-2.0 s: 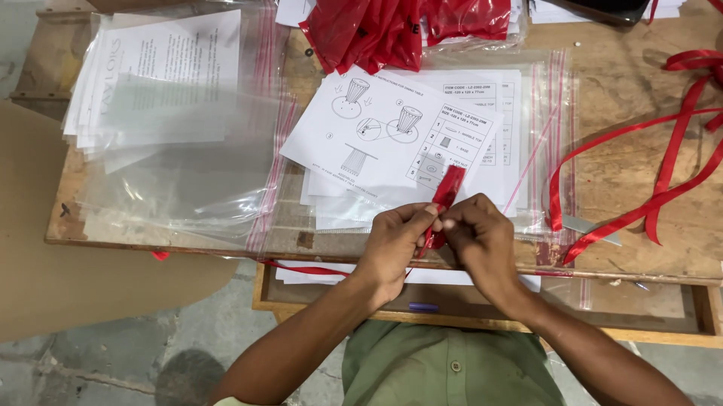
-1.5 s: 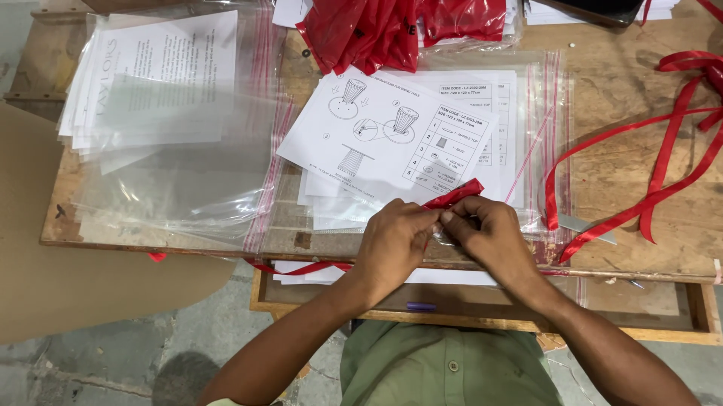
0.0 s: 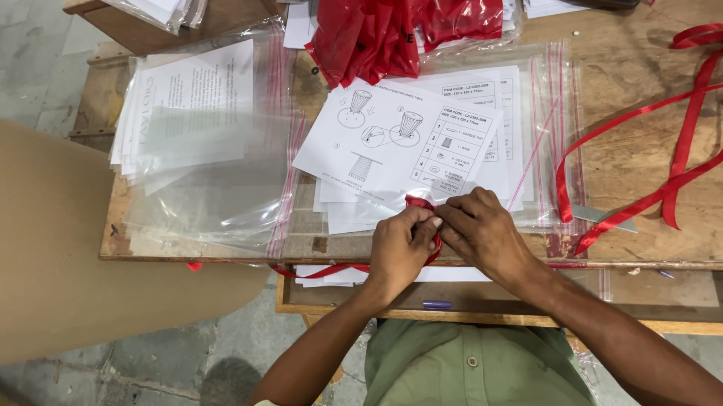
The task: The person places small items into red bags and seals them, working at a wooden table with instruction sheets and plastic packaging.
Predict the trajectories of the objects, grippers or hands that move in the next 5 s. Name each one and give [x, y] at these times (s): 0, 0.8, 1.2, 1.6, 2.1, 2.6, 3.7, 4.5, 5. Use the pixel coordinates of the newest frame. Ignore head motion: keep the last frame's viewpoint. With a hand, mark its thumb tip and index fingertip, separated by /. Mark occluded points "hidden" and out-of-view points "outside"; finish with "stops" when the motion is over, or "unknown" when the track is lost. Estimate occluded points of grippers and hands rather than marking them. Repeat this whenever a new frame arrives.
rolled red hardware bag: [429, 211] [441, 211] [440, 207] [440, 212] [439, 224] [445, 209] [550, 38] stops
long red ribbon: [333, 270] [335, 269] [335, 268] [337, 269] [340, 269] [342, 270] [370, 261] [345, 285] [347, 283]
short red ribbon length: hidden hidden hidden hidden hidden hidden [480, 136] [478, 150] [479, 154]
bunch of red ribbon tails: [676, 164] [676, 164] [676, 164] [676, 164] [676, 164] [676, 164] [676, 164] [691, 127] [717, 130]
left hand: [438, 219]/[437, 221] [440, 216]/[449, 221] [441, 220]/[447, 224] [438, 227]/[437, 226] [436, 230]/[433, 228] [452, 235]/[450, 227] [484, 231]/[493, 225] [444, 284]/[444, 273] [444, 287]/[447, 273]
right hand: [443, 235]/[438, 210] [456, 230]/[450, 212] [452, 237]/[450, 222] [459, 224]/[468, 216] [470, 215]/[469, 207] [464, 221]/[467, 205] [618, 236]/[602, 204] [645, 206]/[640, 188] [686, 226]/[662, 193]

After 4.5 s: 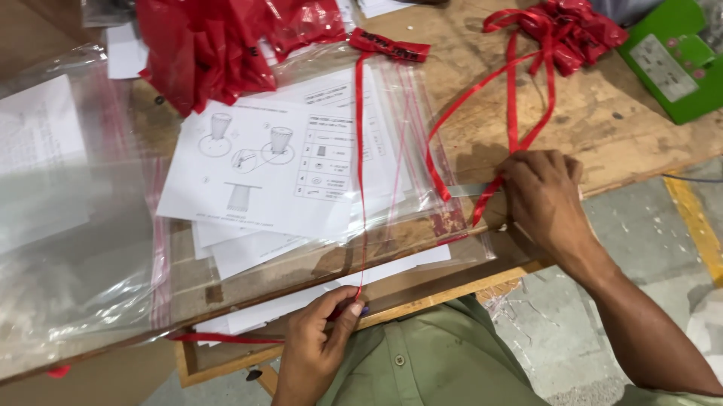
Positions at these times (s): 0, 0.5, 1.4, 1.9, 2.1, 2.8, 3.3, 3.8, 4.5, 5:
long red ribbon: [254, 341] [256, 337] [271, 321] [276, 321] [289, 320] [258, 350] [343, 326] [259, 319] [267, 321] [266, 308]
short red ribbon length: [359, 164] [362, 167] [383, 169] [370, 167] [379, 165] [386, 191] [377, 167] [374, 155] [369, 145] [363, 142]
metal cutter blade: [469, 189] [469, 189] [475, 199] [476, 233] [445, 244] [421, 276] [401, 302] [396, 250] [389, 249] [386, 254]
bunch of red ribbon tails: [514, 124] [530, 128] [584, 115] stops
left hand: [358, 305]/[357, 292] [359, 308]/[360, 290] [372, 302]/[377, 290] [383, 274]/[394, 264] [404, 279]/[390, 247] [387, 368]/[368, 259] [393, 367]/[394, 304] [403, 304]/[387, 261] [396, 262]/[392, 257] [385, 261]/[382, 260]
right hand: [505, 185]/[499, 171] [537, 195]/[514, 173] [503, 231]/[499, 177] [495, 238]/[494, 216] [459, 251]/[449, 239] [404, 322]/[401, 318] [414, 314]/[413, 315] [408, 260]/[402, 261] [405, 265]/[399, 256] [399, 269]/[391, 262]

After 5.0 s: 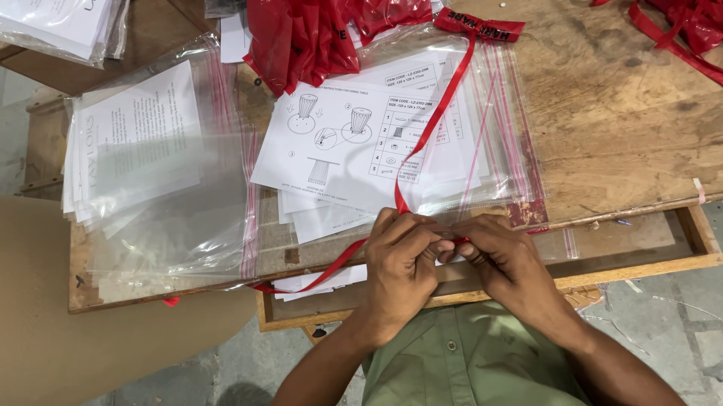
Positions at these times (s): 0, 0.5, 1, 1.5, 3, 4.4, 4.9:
rolled red hardware bag: [479, 26] [479, 26] [479, 26] [479, 26] [479, 26] outside outside
long red ribbon: [333, 267] [330, 269] [326, 270] [320, 269] [284, 303] [363, 277] [316, 272]
short red ribbon length: [434, 122] [433, 127] [440, 129] [443, 132] [475, 154] [553, 52] [582, 31]
metal cutter blade: [447, 231] [449, 236] [450, 241] [448, 240] [542, 236] [632, 179] [632, 179]
left hand: [445, 237]/[443, 236] [451, 238]/[437, 247] [457, 243]/[446, 238] [459, 249]/[435, 254] [339, 315]/[336, 299] [368, 275]/[362, 270] [408, 259]/[408, 252]
right hand: [460, 249]/[452, 241] [490, 263]/[453, 238] [487, 261]/[458, 236] [494, 261]/[464, 247] [552, 256]/[539, 247] outside [624, 60]/[617, 29]

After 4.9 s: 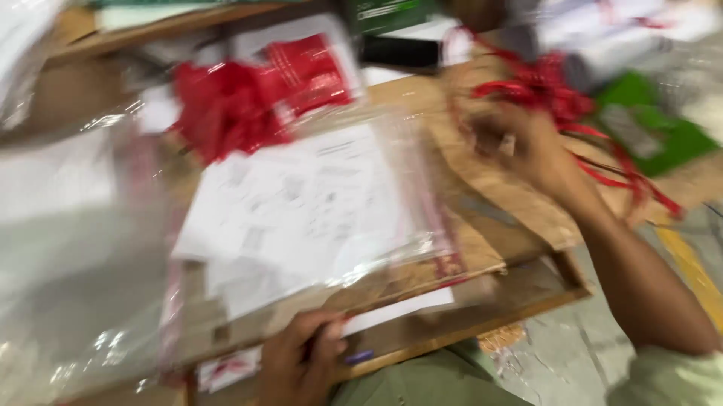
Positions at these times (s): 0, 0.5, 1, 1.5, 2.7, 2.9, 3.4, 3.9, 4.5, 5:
long red ribbon: [237, 362] [226, 391] [301, 370] stops
short red ribbon length: [446, 126] [460, 116] stops
small red plastic bag: [307, 73] [307, 73] [307, 73] [336, 98] [362, 220] [343, 229] [356, 235] [354, 228] [361, 231] [355, 230]
left hand: [334, 330]/[334, 322] [296, 360]/[291, 351] [312, 325]/[298, 307] [313, 212]/[290, 163] [330, 217]/[328, 168] [315, 223]/[310, 178] [341, 255]/[303, 203] [324, 235]/[299, 216] [346, 243]/[330, 216] [338, 251]/[317, 216]
right hand: [478, 150]/[469, 128] [359, 240]/[349, 225] [334, 84]/[321, 63] [342, 97]/[352, 85] [407, 229]/[404, 207] [385, 232]/[386, 216] [387, 247]/[371, 181] [380, 230]/[378, 218] [389, 226]/[386, 208] [398, 228]/[392, 216]

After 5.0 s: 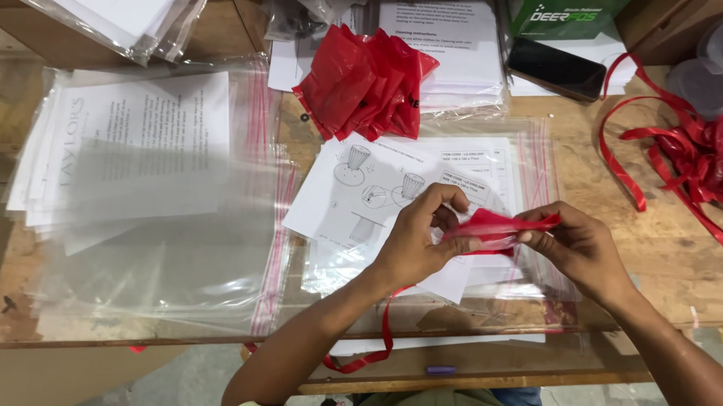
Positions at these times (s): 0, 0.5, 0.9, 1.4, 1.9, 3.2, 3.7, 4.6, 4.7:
small red plastic bag: [495, 230] [510, 241] [498, 229] [484, 230] [493, 234] [490, 229] [487, 228] [491, 231] [494, 231]
left hand: [481, 249]/[467, 205] [492, 250]/[488, 207] [486, 235]/[462, 222] [464, 223]/[471, 212] [461, 238]/[485, 228] [475, 228]/[475, 216] [471, 226]/[472, 212] [481, 231]/[487, 212] [487, 231]/[494, 214]
right hand: [528, 240]/[524, 226] [547, 253]/[545, 240] [539, 241]/[536, 235] [523, 229]/[524, 222] [541, 226]/[524, 219] [526, 222]/[528, 206] [524, 218]/[530, 204] [514, 234]/[508, 209] [516, 233]/[509, 212]

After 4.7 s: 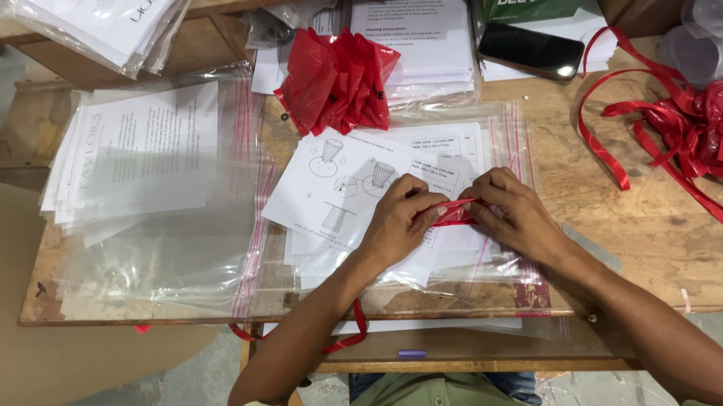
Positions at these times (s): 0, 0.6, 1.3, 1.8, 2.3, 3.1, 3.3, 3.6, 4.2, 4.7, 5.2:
small red plastic bag: [454, 212] [487, 214] [468, 229] [470, 236] [478, 239] [448, 200] [444, 206] [452, 210] [460, 216] [463, 228] [471, 234]
left hand: [440, 211]/[444, 195] [464, 240]/[475, 221] [452, 235]/[457, 222] [462, 245]/[465, 231] [461, 247]/[471, 226] [435, 205]/[444, 194] [435, 210]/[444, 195] [448, 225]/[458, 205] [453, 228]/[453, 206] [447, 216]/[457, 209] [458, 244]/[465, 225]
right hand: [472, 212]/[464, 192] [485, 217]/[474, 213] [484, 230]/[474, 224] [482, 242]/[470, 232] [499, 212]/[481, 176] [446, 217]/[440, 199] [445, 226]/[445, 200] [457, 218]/[452, 204] [471, 226]/[463, 215] [469, 260]/[460, 222] [481, 243]/[469, 232]

